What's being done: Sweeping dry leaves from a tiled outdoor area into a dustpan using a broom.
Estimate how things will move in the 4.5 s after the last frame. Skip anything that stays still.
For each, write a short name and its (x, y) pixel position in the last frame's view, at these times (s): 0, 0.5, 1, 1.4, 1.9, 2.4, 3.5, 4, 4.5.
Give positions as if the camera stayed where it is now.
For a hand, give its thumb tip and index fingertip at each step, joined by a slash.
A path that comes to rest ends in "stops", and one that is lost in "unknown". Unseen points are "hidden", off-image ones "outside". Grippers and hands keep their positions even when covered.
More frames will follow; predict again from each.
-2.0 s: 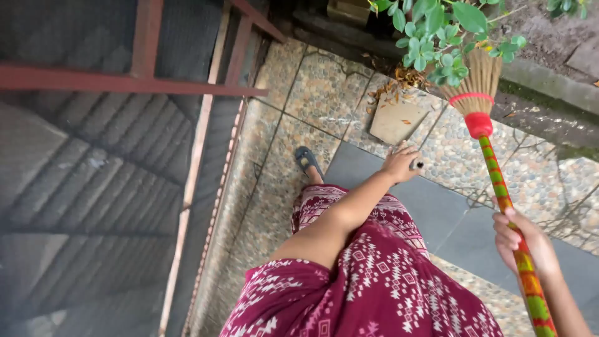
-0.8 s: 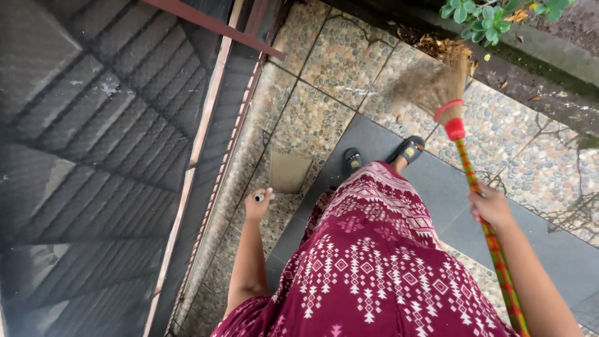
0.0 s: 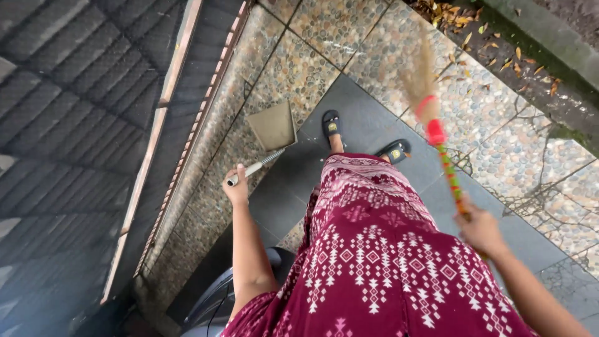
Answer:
straw broom with striped handle: (442, 153) (463, 169) (404, 89) (428, 55) (437, 45) (478, 80) (379, 11) (372, 18) (407, 45)
beige long-handled dustpan: (273, 127) (272, 120) (297, 110) (305, 80) (309, 25) (327, 17) outside outside outside
pile of dry leaves: (449, 16) (454, 19) (459, 12) (487, 31) (514, 20) (523, 35) (508, 26) stops
left hand: (239, 165)/(246, 172) (242, 161)/(249, 168) (260, 146)/(260, 156) (261, 108)/(259, 115) (278, 68)/(275, 72) (289, 59)/(286, 65) (261, 29)/(252, 38) (266, 32)/(256, 38) (267, 34)/(257, 41)
right hand: (457, 216)/(459, 203) (489, 212)/(480, 200) (417, 137)/(423, 120) (436, 81)/(432, 80) (441, 98)/(444, 96) (476, 129)/(473, 131) (373, 62)/(383, 63) (354, 76)/(351, 77) (386, 97)/(396, 95)

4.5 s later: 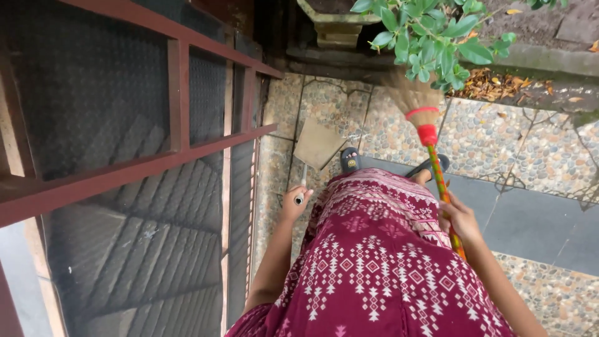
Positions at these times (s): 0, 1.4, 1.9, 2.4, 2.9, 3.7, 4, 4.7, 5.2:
straw broom with striped handle: (432, 154) (394, 143) (349, 145) (420, 155) (533, 160) (527, 148) (546, 132) (516, 153) (540, 131)
beige long-handled dustpan: (317, 144) (310, 149) (310, 153) (332, 147) (397, 135) (455, 137) (462, 134) (454, 135) (448, 137)
pile of dry leaves: (492, 85) (492, 85) (492, 85) (492, 85) (555, 84) outside outside outside outside
left hand: (312, 189)/(306, 197) (311, 193)/(304, 200) (311, 195)/(303, 201) (326, 186)/(321, 193) (382, 183)/(376, 187) (438, 184)/(429, 190) stops
right hand: (442, 204)/(445, 193) (410, 184)/(414, 173) (369, 181)/(368, 170) (428, 207)/(430, 194) (543, 205)/(547, 192) (545, 204)/(537, 188) (556, 188)/(553, 174) (535, 203)/(530, 189) (550, 192)/(550, 176)

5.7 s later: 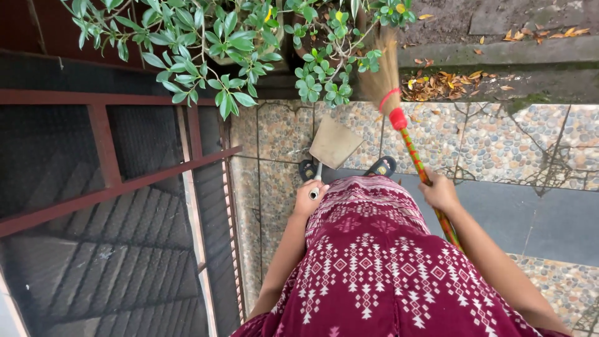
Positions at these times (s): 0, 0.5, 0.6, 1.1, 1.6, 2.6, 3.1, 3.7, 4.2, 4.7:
straw broom with striped handle: (406, 138) (427, 114) (432, 108) (414, 152) (400, 162) (493, 153) (510, 141) (522, 144) (514, 153) (484, 142)
beige long-handled dustpan: (334, 143) (336, 142) (338, 143) (341, 142) (329, 149) (354, 142) (364, 133) (372, 134) (373, 136) (383, 132)
pile of dry leaves: (440, 85) (440, 85) (440, 85) (440, 85) (440, 85) (468, 80) (503, 38) (507, 31) (510, 30) (517, 34)
left hand: (329, 187)/(323, 189) (331, 186)/(324, 191) (332, 185)/(326, 189) (334, 185)/(329, 189) (328, 187)/(322, 192) (342, 184)/(336, 190) (353, 178)/(346, 184) (358, 179)/(352, 184) (359, 178)/(352, 184) (364, 170)/(357, 173)
right hand: (416, 186)/(420, 169) (430, 162)/(438, 148) (432, 147)/(437, 135) (439, 207)/(435, 207) (418, 208)/(419, 196) (511, 196)/(506, 190) (541, 204)/(531, 180) (553, 206)/(541, 181) (537, 214)/(530, 190) (497, 201)/(491, 176)

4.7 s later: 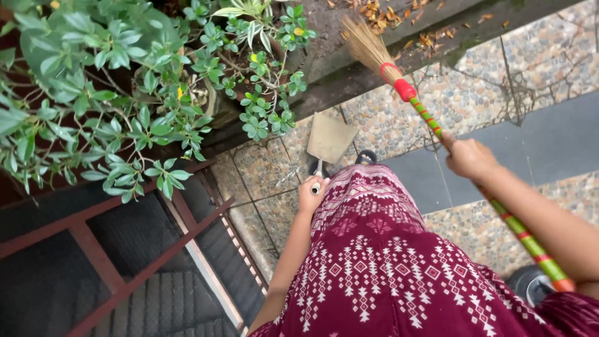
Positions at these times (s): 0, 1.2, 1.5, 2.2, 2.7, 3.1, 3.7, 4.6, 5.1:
straw broom with striped handle: (420, 109) (417, 211) (400, 175) (545, 67) (545, 68) (515, 57) (471, 50) (437, 102) (351, 140)
beige long-handled dustpan: (329, 139) (328, 123) (338, 120) (375, 94) (382, 97) (399, 110) (401, 152) (374, 161) (368, 177)
pile of dry leaves: (386, 15) (373, 13) (373, 13) (373, 13) (373, 13) (373, 13) (385, 11) (372, 19) (366, 26)
left hand: (327, 179)/(323, 184) (309, 160)/(301, 161) (321, 159)/(313, 160) (368, 134)/(360, 139) (380, 130)/(375, 135) (414, 147)/(410, 154) (425, 181)/(423, 189) (407, 184)/(404, 189) (402, 202)/(401, 206)
right hand: (456, 156)/(442, 135) (391, 258)/(404, 253) (390, 208)/(390, 200) (521, 107)/(537, 93) (549, 118)/(554, 109) (576, 103)/(554, 94) (543, 75)/(512, 52) (505, 122)/(494, 123) (377, 144)/(379, 143)

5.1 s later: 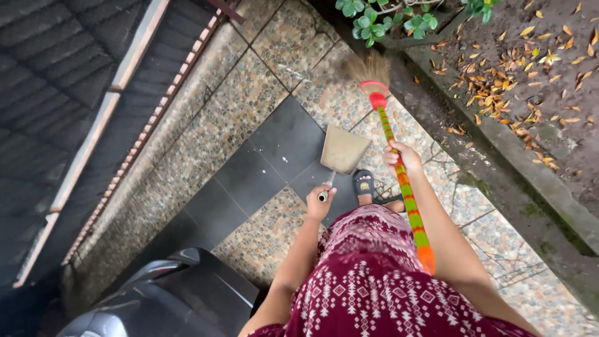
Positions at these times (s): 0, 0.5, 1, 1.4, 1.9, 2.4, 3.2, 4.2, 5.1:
straw broom with striped handle: (383, 115) (308, 49) (304, 50) (411, 127) (431, 159) (463, 154) (457, 205) (552, 212) (499, 219)
beige long-handled dustpan: (343, 150) (335, 145) (343, 142) (342, 147) (348, 150) (355, 144) stops
pile of dry leaves: (489, 92) (489, 92) (489, 92) (489, 92) (489, 92) (504, 90) (541, 94) (582, 123) (529, 103)
left hand: (336, 189)/(330, 190) (331, 182)/(325, 183) (338, 178)/(332, 177) (330, 185)/(326, 185) (332, 188)/(327, 188) (343, 184)/(340, 181) (344, 215)/(330, 202) (360, 236)/(353, 232) (365, 235)/(359, 230)
right hand: (388, 142)/(389, 143) (315, 70)/(317, 78) (299, 86)/(304, 87) (429, 163)/(432, 178) (437, 204)/(437, 195) (466, 209)/(469, 190) (472, 280)/(468, 252) (565, 300)/(560, 259) (512, 276)/(507, 252)

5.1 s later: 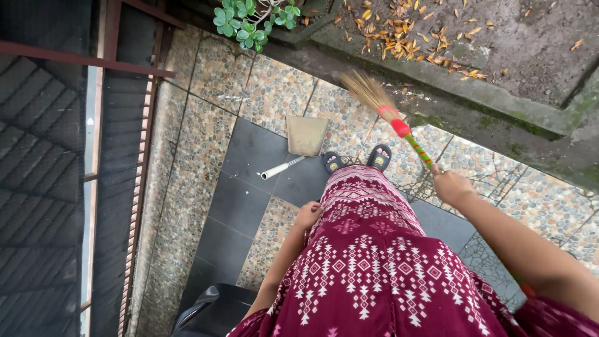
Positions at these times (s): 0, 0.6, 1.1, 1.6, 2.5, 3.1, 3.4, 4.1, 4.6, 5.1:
straw broom with striped handle: (414, 143) (443, 151) (458, 154) (441, 158) (417, 124) (413, 132) (419, 116) (475, 68) (341, 89) (355, 61)
pile of dry leaves: (398, 39) (398, 39) (398, 39) (398, 39) (406, 43) (404, 43) (404, 43) (417, 28) (415, 6) (415, 6)
left hand: (327, 207)/(323, 205) (328, 204)/(326, 205) (339, 204)/(337, 205) (341, 203)/(338, 200) (340, 206)/(336, 204) (342, 205)/(339, 202) (338, 200)/(335, 197) (333, 193)/(331, 194) (322, 195)/(321, 195) (308, 165)/(305, 167)
right hand: (442, 186)/(433, 168) (471, 190)/(463, 175) (497, 205)/(482, 181) (473, 209)/(463, 186) (443, 183)/(439, 161) (446, 188)/(436, 166) (441, 161)/(437, 139) (497, 110)/(503, 89) (371, 120)/(370, 109) (379, 103)/(376, 99)

